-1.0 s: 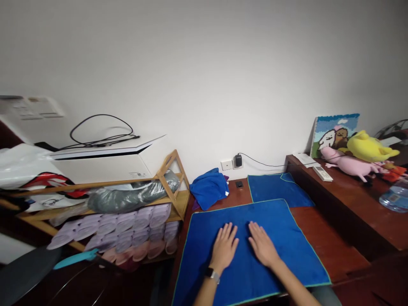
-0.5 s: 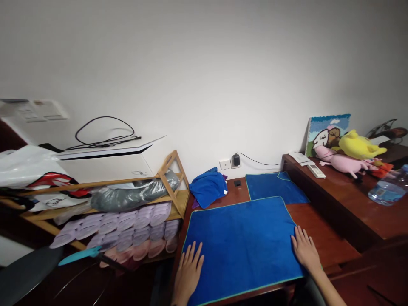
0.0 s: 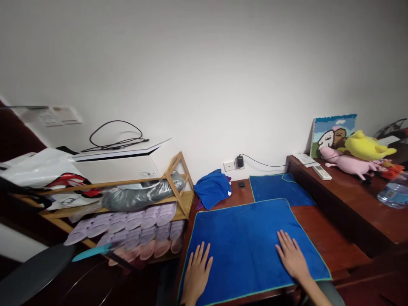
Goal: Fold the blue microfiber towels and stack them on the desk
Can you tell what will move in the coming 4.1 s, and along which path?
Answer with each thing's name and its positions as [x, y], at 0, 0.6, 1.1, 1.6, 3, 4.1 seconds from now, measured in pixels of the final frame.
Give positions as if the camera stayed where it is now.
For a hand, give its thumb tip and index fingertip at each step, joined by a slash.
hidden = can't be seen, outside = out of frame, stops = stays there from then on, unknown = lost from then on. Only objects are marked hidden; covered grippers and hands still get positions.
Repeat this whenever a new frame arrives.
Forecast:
blue towel with green trim: [247, 250] [248, 246] [248, 246] [249, 243] [247, 225] [246, 240]
left hand: [210, 258]/[209, 244] [236, 251]/[235, 235] [214, 233]/[214, 222] [206, 222]/[205, 214] unknown
right hand: [277, 247]/[276, 233] [253, 246]/[252, 231] [263, 224]/[263, 214] [285, 210]/[285, 202] [289, 180]/[287, 179] [255, 213]/[253, 205]

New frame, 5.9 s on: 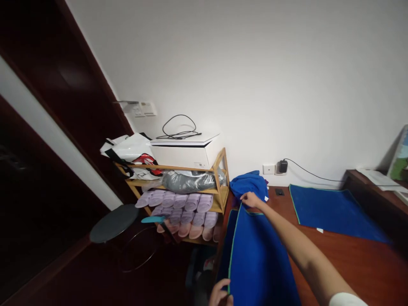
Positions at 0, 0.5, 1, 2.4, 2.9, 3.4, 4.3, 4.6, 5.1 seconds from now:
blue towel with green trim: [256, 258] [245, 256] [248, 260] [286, 252] [295, 274] [300, 294] [274, 260] [276, 263] [276, 268]
right hand: [244, 200]/[242, 201] [231, 213]/[230, 212] [256, 202]/[257, 202] [392, 255]/[377, 250] outside/[388, 261] outside/[389, 258] [303, 279]/[300, 260] [302, 274]/[300, 255] [297, 243]/[292, 234]

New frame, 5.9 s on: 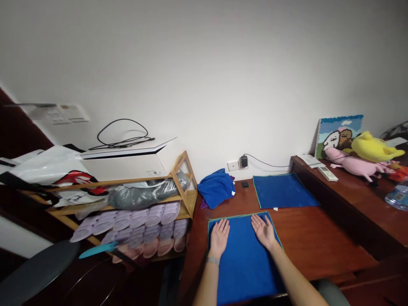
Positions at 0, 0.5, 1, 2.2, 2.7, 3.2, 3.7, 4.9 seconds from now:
left hand: [218, 223]/[221, 217] [224, 221]/[228, 215] [201, 225]/[204, 219] [210, 230]/[214, 223] [217, 246]/[223, 236] [212, 258]/[217, 245] [209, 262]/[211, 247] [235, 261]/[231, 247]
right hand: [264, 216]/[257, 213] [253, 217]/[246, 215] [281, 215]/[272, 210] [272, 222]/[265, 217] [269, 241]/[260, 234] [273, 248]/[264, 240] [281, 247]/[269, 241] [290, 247]/[278, 240]

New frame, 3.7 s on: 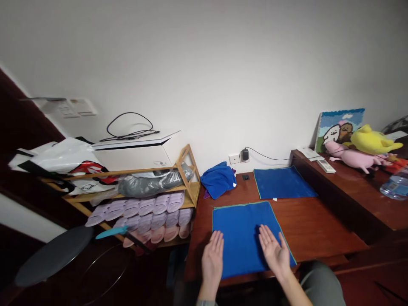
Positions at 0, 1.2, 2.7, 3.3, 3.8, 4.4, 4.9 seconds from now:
left hand: [212, 242]/[214, 231] [235, 241]/[232, 231] [226, 231]/[224, 223] [227, 214]/[224, 206] [223, 213]/[221, 204] [229, 217]/[227, 207] [227, 229]/[227, 217]
right hand: [278, 231]/[267, 225] [286, 231]/[276, 225] [259, 230]/[259, 219] [248, 211]/[249, 203] [250, 209]/[251, 200] [254, 211]/[254, 202] [257, 220]/[258, 209]

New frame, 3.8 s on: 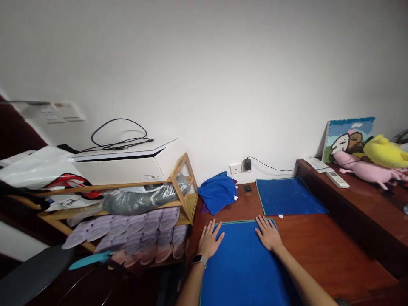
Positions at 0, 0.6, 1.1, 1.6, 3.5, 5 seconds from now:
blue towel with green trim: [244, 262] [247, 261] [248, 263] [248, 259] [251, 260] [284, 194]
left hand: [223, 232]/[221, 221] [231, 237]/[228, 225] [229, 254]/[229, 238] [246, 270]/[248, 251] outside/[209, 300] [265, 206]/[267, 209]
right hand: [254, 228]/[255, 217] [259, 230]/[259, 219] [263, 242]/[263, 228] [249, 263]/[246, 245] [317, 290]/[306, 281] [320, 205]/[314, 204]

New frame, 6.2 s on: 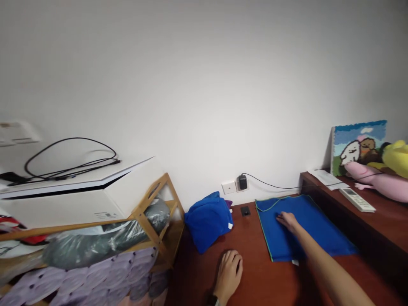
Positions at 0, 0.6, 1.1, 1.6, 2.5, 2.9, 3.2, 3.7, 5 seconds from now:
plain blue towel: [208, 220] [208, 220] [208, 220] [202, 214] outside outside outside outside outside
left hand: [240, 260]/[246, 262] [227, 255]/[232, 252] [213, 241]/[212, 240] [185, 182]/[189, 179] outside outside unknown
right hand: [273, 206]/[274, 208] [276, 239]/[274, 241] unknown

